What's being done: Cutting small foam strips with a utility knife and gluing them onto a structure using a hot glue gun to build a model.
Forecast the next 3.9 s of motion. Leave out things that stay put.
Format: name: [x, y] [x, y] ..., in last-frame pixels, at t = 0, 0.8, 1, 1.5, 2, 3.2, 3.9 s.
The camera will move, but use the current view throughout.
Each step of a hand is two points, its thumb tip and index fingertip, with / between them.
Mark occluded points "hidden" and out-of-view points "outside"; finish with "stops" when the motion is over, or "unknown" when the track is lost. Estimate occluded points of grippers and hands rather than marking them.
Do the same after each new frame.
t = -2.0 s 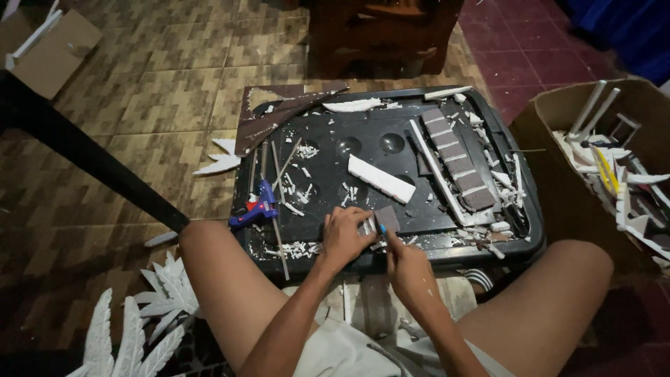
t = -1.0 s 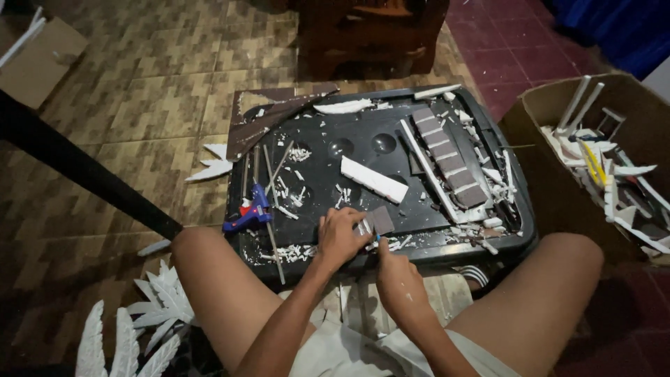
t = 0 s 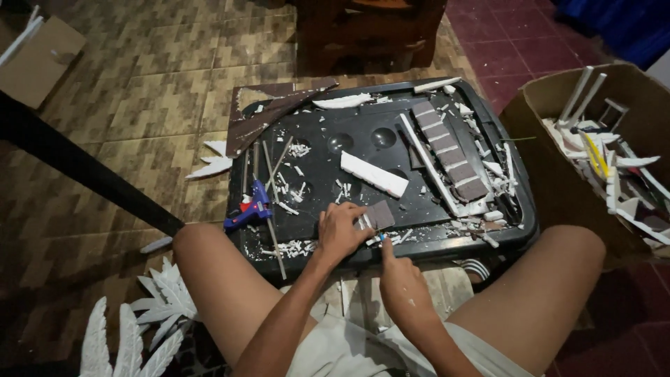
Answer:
blue utility knife: [383, 239] [388, 250] [388, 250] [389, 250] [396, 229] [388, 222] [391, 235]
right hand: [393, 275]/[390, 243] [395, 282]/[393, 243] [395, 279]/[393, 243] [397, 280]/[393, 244] [409, 258]/[402, 235] [397, 239]/[385, 220] [400, 251]/[390, 238]

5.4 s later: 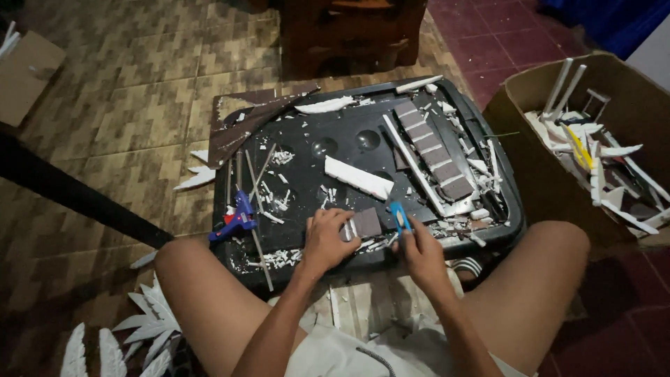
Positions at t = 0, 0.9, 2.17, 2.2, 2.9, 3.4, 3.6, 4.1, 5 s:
short brown foam piece with white grooves: [351, 227] [367, 241] [370, 244] [370, 244] [363, 246] [362, 247] [363, 244] [366, 250] [361, 252]
left hand: [360, 240]/[353, 214] [383, 261]/[374, 222] [370, 246]/[367, 241] [367, 243]/[365, 239] [376, 257]/[369, 232] [368, 259]/[368, 234] [371, 251]/[370, 231] [360, 241]/[365, 233] [360, 244]/[364, 235]
right hand: [404, 235]/[401, 219] [385, 229]/[391, 227] [383, 233]/[391, 229] [382, 233]/[389, 229] [378, 238]/[384, 231] [372, 245]/[380, 236] [379, 240]/[383, 230] [380, 241]/[386, 232] [374, 241]/[383, 233]

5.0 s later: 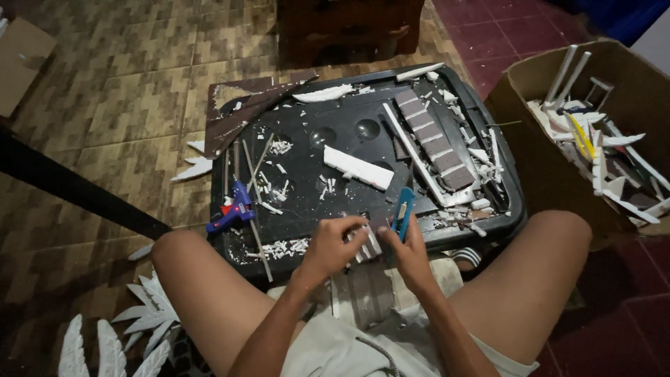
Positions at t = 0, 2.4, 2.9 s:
blue utility knife: [403, 213] [379, 215] [378, 214]
short brown foam piece with white grooves: [364, 243] [339, 221] [339, 221]
left hand: [364, 234]/[368, 225] outside outside

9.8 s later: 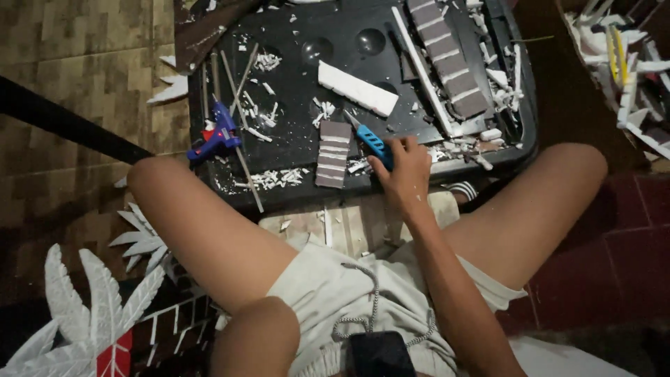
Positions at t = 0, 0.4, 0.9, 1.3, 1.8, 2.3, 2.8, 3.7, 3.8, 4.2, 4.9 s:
blue utility knife: [372, 141] [371, 139] [379, 127] [388, 126] [393, 135] [405, 135] [396, 136] [374, 148] [373, 148] [369, 148] [368, 142]
short brown foam piece with white grooves: [333, 154] [333, 154] [338, 147] [320, 130] [331, 131] [345, 158] [344, 159] [342, 144] stops
right hand: [367, 160]/[383, 143] [375, 159]/[384, 141] [379, 145]/[389, 135] [387, 145]/[390, 136] [390, 154]/[385, 140] [386, 142]/[387, 142] [380, 147]/[382, 152] [374, 160]/[375, 145] [374, 160]/[375, 145] [370, 158]/[371, 145] [371, 156]/[369, 147]

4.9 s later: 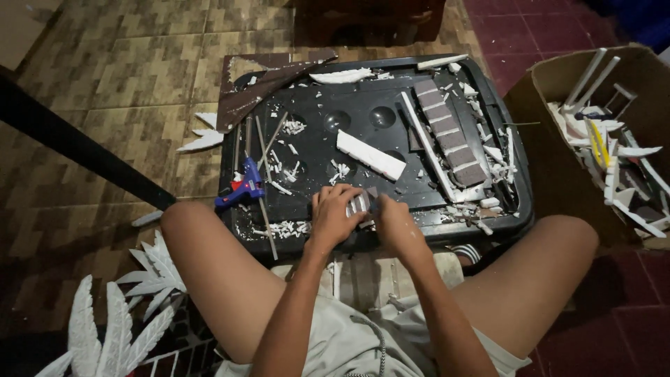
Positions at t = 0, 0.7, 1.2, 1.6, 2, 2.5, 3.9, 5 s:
blue utility knife: [375, 205] [374, 207] [373, 205] [374, 206] [375, 206] [382, 217] [372, 216] [376, 221]
right hand: [377, 218]/[376, 210] [374, 209]/[377, 205] [377, 213]/[375, 207] [382, 218]/[379, 208] [380, 214]/[378, 207] [379, 228]/[377, 215] [381, 248]/[374, 214] [382, 259]/[377, 222]

